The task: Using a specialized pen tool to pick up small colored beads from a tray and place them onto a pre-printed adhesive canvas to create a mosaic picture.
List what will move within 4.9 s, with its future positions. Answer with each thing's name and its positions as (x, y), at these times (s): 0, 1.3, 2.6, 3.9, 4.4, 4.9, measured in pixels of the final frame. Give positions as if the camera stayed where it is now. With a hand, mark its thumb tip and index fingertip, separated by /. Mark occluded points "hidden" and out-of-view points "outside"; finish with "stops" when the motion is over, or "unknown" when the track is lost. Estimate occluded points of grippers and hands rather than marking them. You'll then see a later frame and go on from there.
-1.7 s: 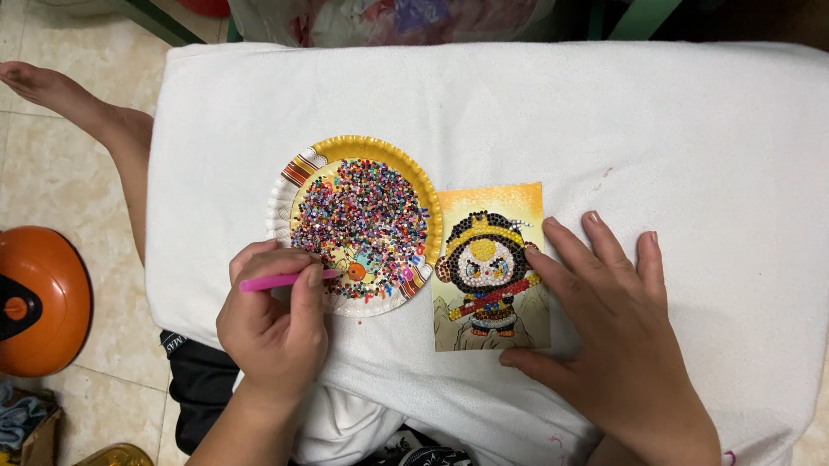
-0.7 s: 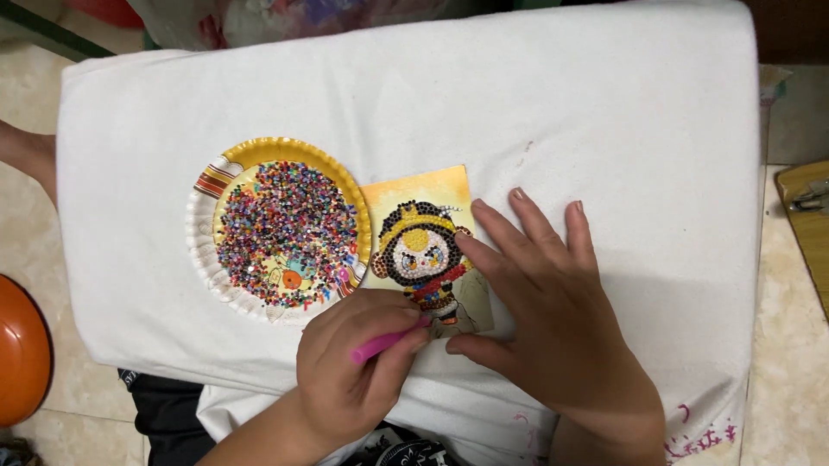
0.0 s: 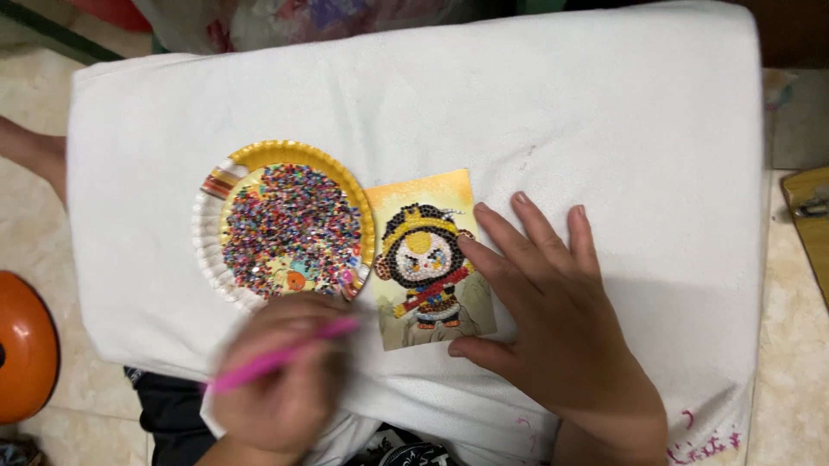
pink diamond painting pen: (282, 356) (294, 352) (395, 338) (199, 279) (171, 268) (199, 269)
left hand: (313, 339)/(304, 326) (330, 337)/(335, 332) (421, 328)/(418, 318) (206, 262)/(225, 264) (186, 252)/(181, 248) (219, 254)/(212, 252)

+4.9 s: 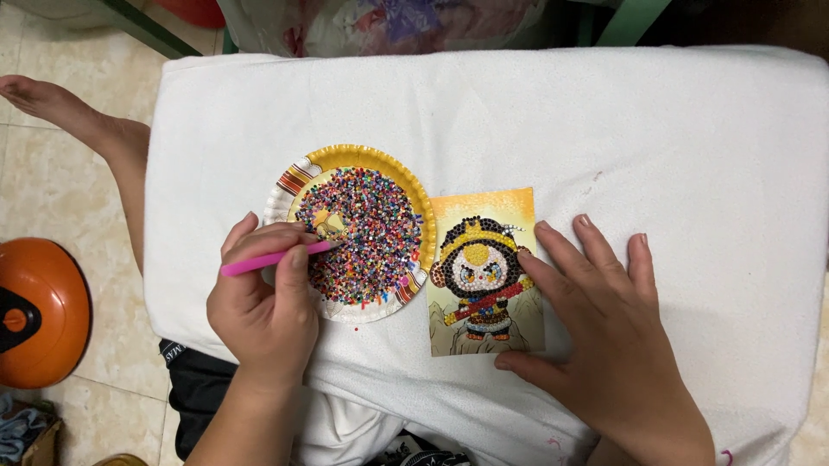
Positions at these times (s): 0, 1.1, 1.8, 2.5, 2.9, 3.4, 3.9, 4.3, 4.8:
pink diamond painting pen: (278, 258) (454, 349) (459, 343) (262, 250) (283, 272) (279, 262) (283, 262) (286, 267) (268, 274)
left hand: (297, 245)/(292, 243) (480, 349)/(482, 333) (479, 344)/(479, 327) (266, 238)/(280, 236) (299, 261)/(295, 254) (297, 251)/(294, 246) (302, 249)/(297, 246) (303, 252)/(303, 252) (277, 267)/(276, 257)

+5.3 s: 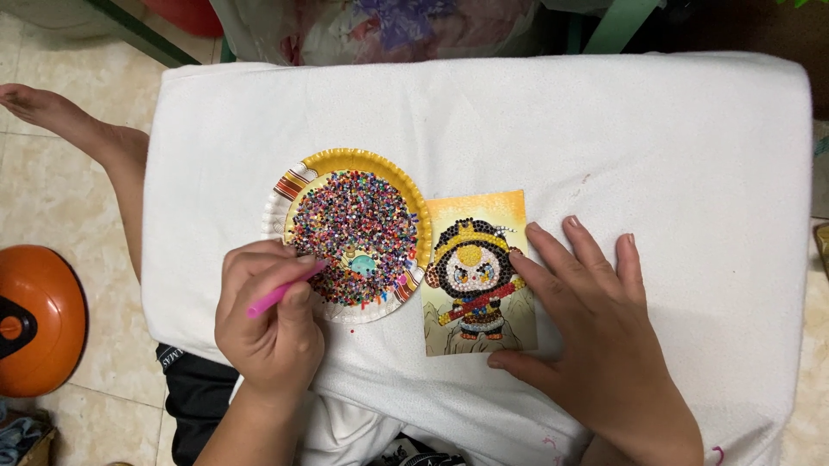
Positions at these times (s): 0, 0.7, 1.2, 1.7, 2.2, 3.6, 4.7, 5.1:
pink diamond painting pen: (286, 289) (297, 273) (444, 356) (459, 354) stops
left hand: (297, 285)/(311, 269) (304, 264)/(319, 268) (461, 358)/(471, 340) (479, 358)/(482, 339) stops

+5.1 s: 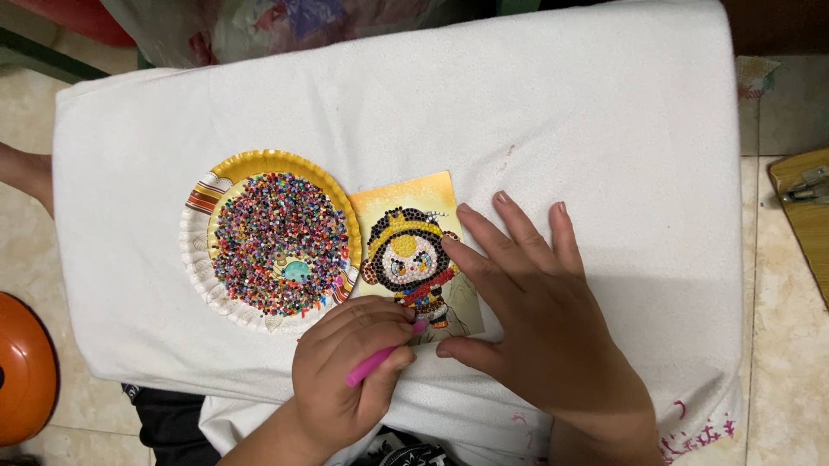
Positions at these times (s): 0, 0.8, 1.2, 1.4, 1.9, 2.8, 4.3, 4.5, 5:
pink diamond painting pen: (386, 353) (384, 350) (383, 349) (371, 345) (375, 348) (244, 353) (209, 271) (194, 292) (375, 351)
left hand: (404, 352)/(412, 335) (400, 348)/(409, 334) (396, 345)/(406, 332) (383, 347)/(395, 330) (390, 348)/(398, 330) (248, 337)/(268, 327) (215, 261)/(230, 263) (202, 284)/(231, 275) (388, 347)/(398, 335)

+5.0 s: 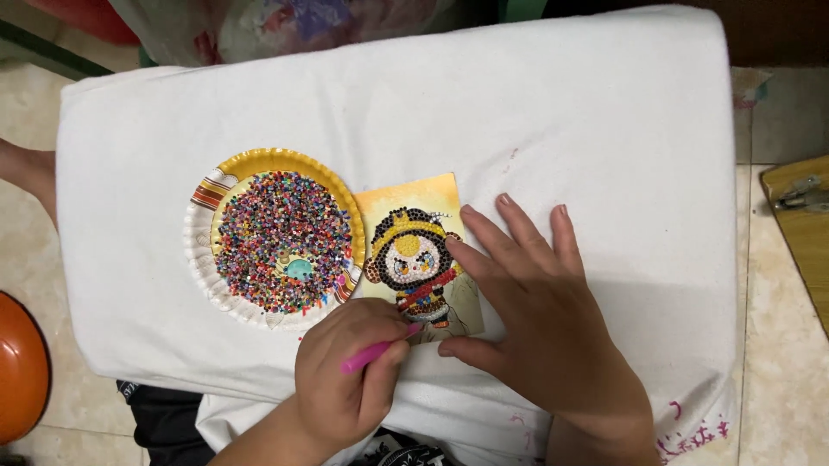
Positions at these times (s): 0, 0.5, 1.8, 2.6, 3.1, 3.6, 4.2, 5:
pink diamond painting pen: (382, 348) (392, 346) (214, 261) (229, 256) (232, 257) (231, 262) (208, 272) (247, 257)
left hand: (395, 345)/(404, 333) (412, 342)/(416, 333) (221, 248)/(228, 246) (239, 240)/(253, 239) (244, 243)/(255, 241) (236, 246)/(254, 243) (216, 264)/(230, 257) (260, 243)/(271, 242)

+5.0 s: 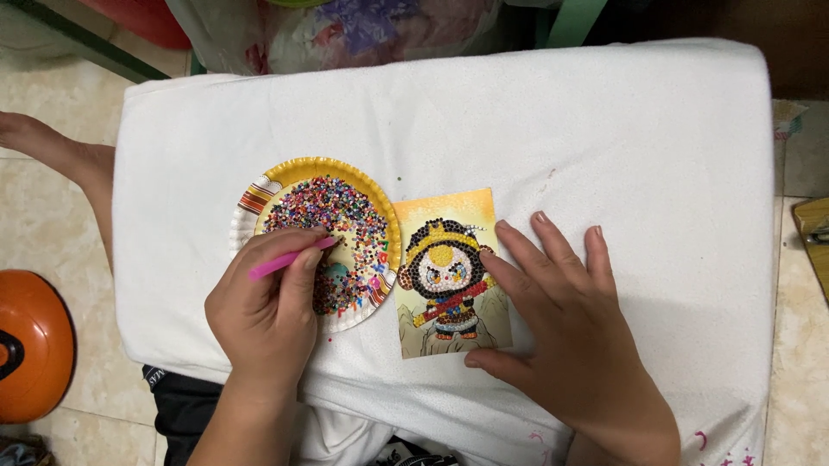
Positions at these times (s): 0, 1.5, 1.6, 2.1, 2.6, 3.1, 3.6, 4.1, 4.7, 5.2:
pink diamond painting pen: (294, 258) (433, 350) (434, 350) (254, 278) (272, 259) (275, 282) (430, 357) (431, 358) (436, 358) (427, 356)
left hand: (308, 245)/(317, 245) (454, 349)/(455, 335) (453, 347)/(455, 336) (268, 270)/(273, 260) (286, 244)/(293, 245) (299, 270)/(324, 270) (454, 358)/(453, 338) (454, 362)/(455, 341) (458, 358)/(462, 342) (449, 358)/(451, 338)

